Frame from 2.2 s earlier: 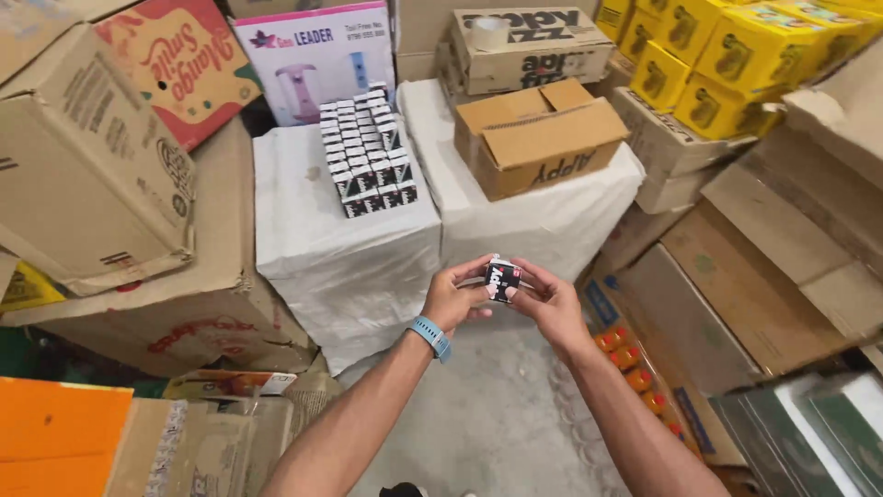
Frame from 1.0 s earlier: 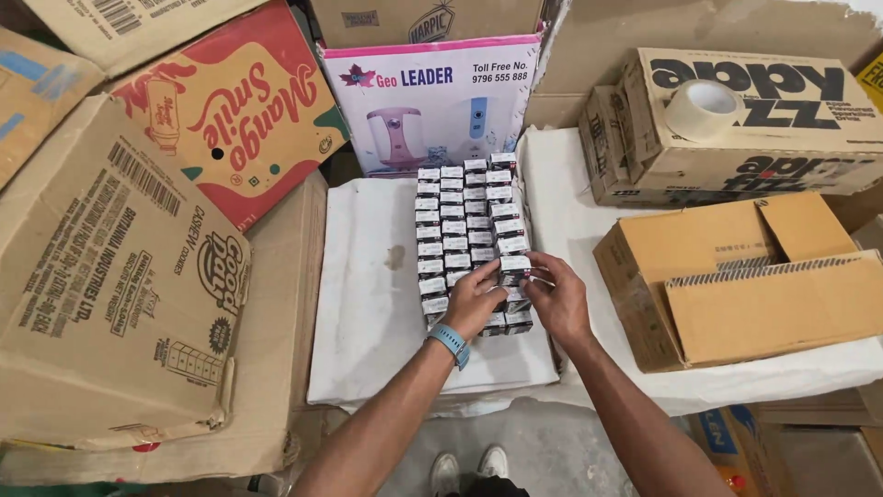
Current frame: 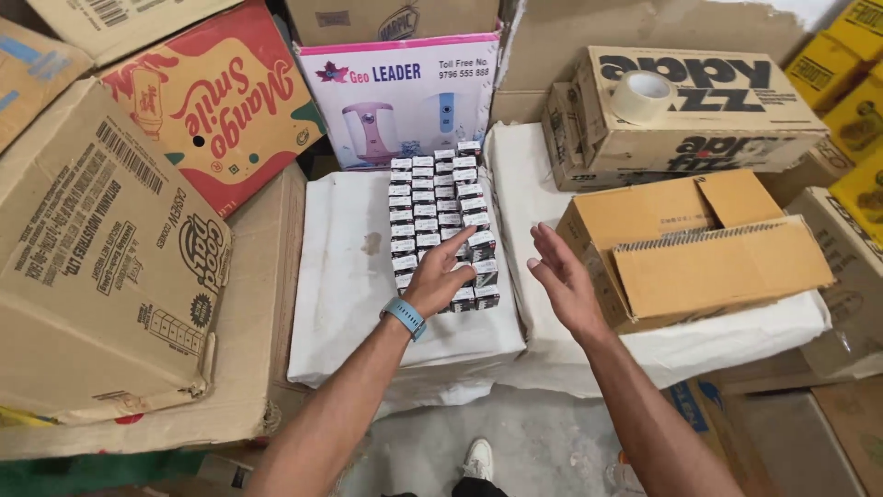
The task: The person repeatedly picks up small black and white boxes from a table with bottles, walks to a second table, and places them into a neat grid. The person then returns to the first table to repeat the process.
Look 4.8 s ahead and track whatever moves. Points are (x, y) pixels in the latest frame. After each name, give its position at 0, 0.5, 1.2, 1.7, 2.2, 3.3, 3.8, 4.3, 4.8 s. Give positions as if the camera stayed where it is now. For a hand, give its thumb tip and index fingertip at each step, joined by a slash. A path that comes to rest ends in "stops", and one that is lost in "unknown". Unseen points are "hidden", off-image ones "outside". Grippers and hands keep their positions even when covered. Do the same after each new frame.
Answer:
left hand: (472, 272)/(476, 226) (500, 377)/(534, 319) outside unknown
right hand: (530, 263)/(539, 225) (592, 434)/(614, 380) outside unknown

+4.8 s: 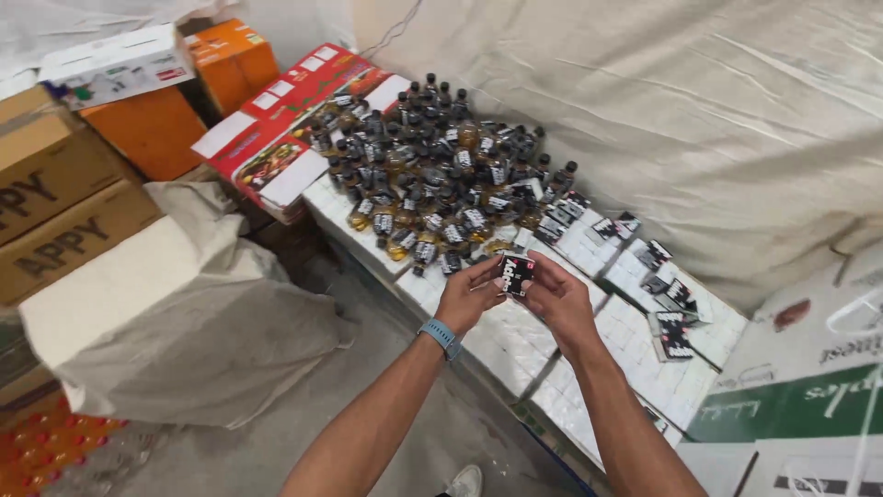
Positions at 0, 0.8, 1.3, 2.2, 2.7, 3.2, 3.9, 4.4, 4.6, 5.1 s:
small black and white Appy carton: (515, 275) outside outside hidden hidden hidden hidden hidden hidden hidden
left hand: (505, 280)/(500, 256) outside outside unknown
right hand: (522, 287)/(529, 254) outside outside unknown

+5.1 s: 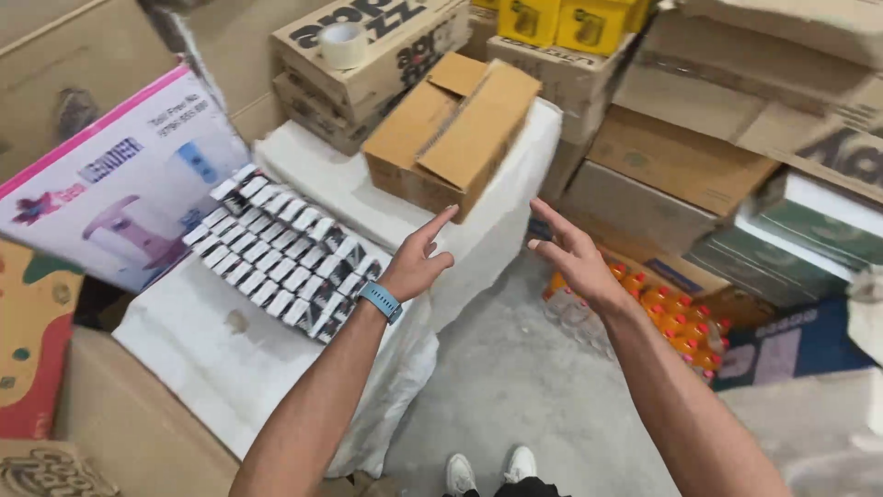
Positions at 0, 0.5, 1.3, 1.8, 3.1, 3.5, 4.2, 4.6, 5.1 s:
left hand: (448, 261)/(455, 208) (807, 411)/(859, 355) outside unknown
right hand: (532, 243)/(531, 201) outside unknown

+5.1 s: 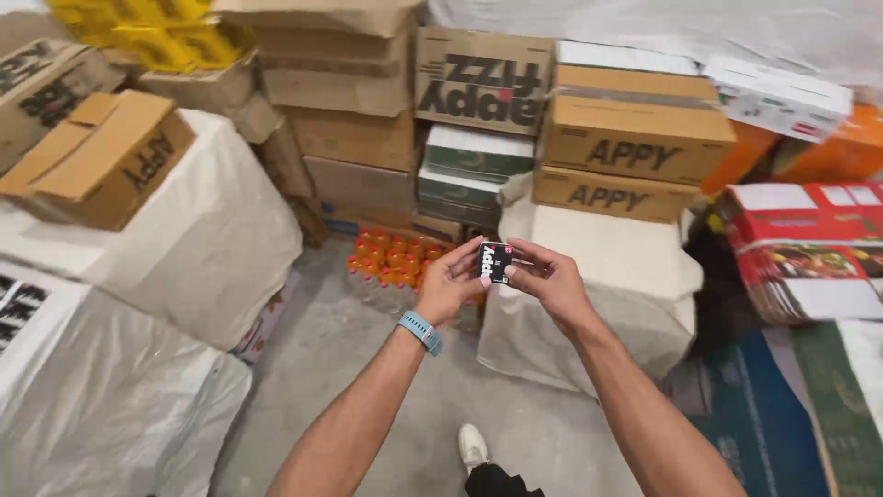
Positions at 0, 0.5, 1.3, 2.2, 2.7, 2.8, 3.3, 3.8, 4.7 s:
small black and white Appy carton: (495, 262) (262, 224) outside outside outside outside outside outside hidden
left hand: (491, 283)/(479, 237) (272, 241)/(238, 213) outside outside outside outside outside outside (427, 310)/(469, 268)
right hand: (505, 272)/(510, 238) (270, 226)/(259, 199) outside outside outside outside outside outside/(0, 186) (504, 371)/(543, 329)

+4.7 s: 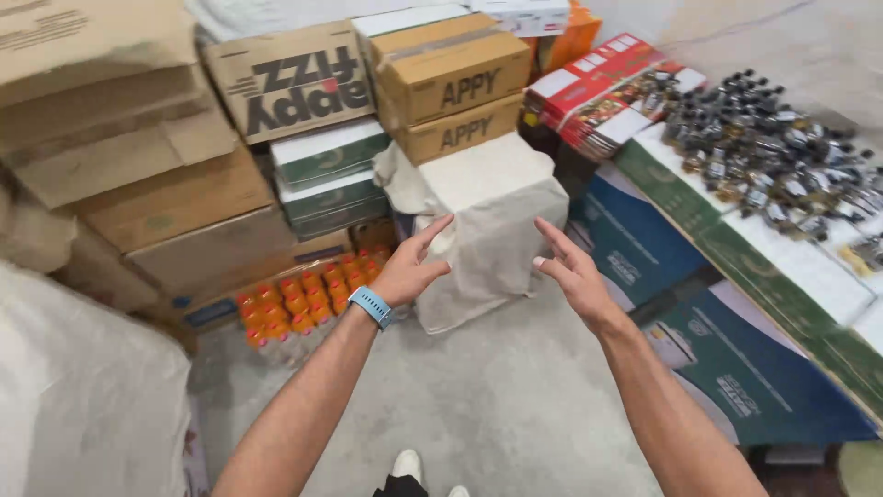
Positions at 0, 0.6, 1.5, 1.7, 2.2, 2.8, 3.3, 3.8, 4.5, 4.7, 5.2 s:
small black and white Appy carton: hidden hidden outside outside (882, 201) outside outside (823, 155) (550, 232) (452, 285) (112, 482)
left hand: (447, 266)/(451, 215) (732, 219)/(764, 187) outside outside outside/(861, 201) outside outside (813, 168)/(791, 146) (550, 249)/(515, 230) (458, 302)/(415, 287) (134, 492)/outside
right hand: (538, 264)/(538, 219) (816, 256)/(841, 231) outside outside (875, 214)/(876, 199) outside outside (848, 164)/(838, 138) (579, 238)/(552, 205) (479, 290)/(446, 258) (151, 465)/(80, 457)

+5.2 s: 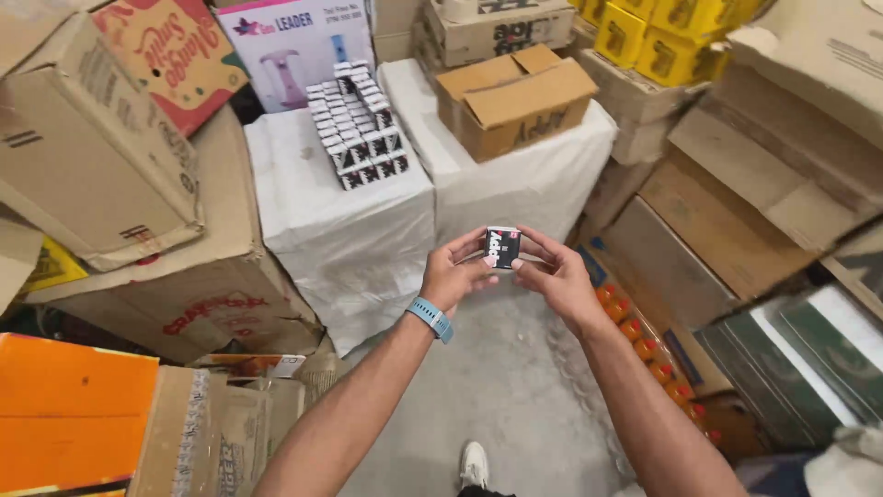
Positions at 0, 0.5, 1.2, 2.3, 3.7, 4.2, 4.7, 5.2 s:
small black and white Appy carton: (502, 247) (397, 140) (343, 82) (345, 77) hidden hidden hidden hidden
left hand: (494, 261)/(485, 227) (394, 153)/(381, 131) (342, 99)/(334, 80) (337, 82)/(329, 72) (597, 257)/(652, 235) outside unknown
right hand: (513, 266)/(518, 226) (407, 136)/(405, 113) (345, 78)/(342, 67) (365, 50)/(364, 42) (671, 331)/(717, 307) outside unknown

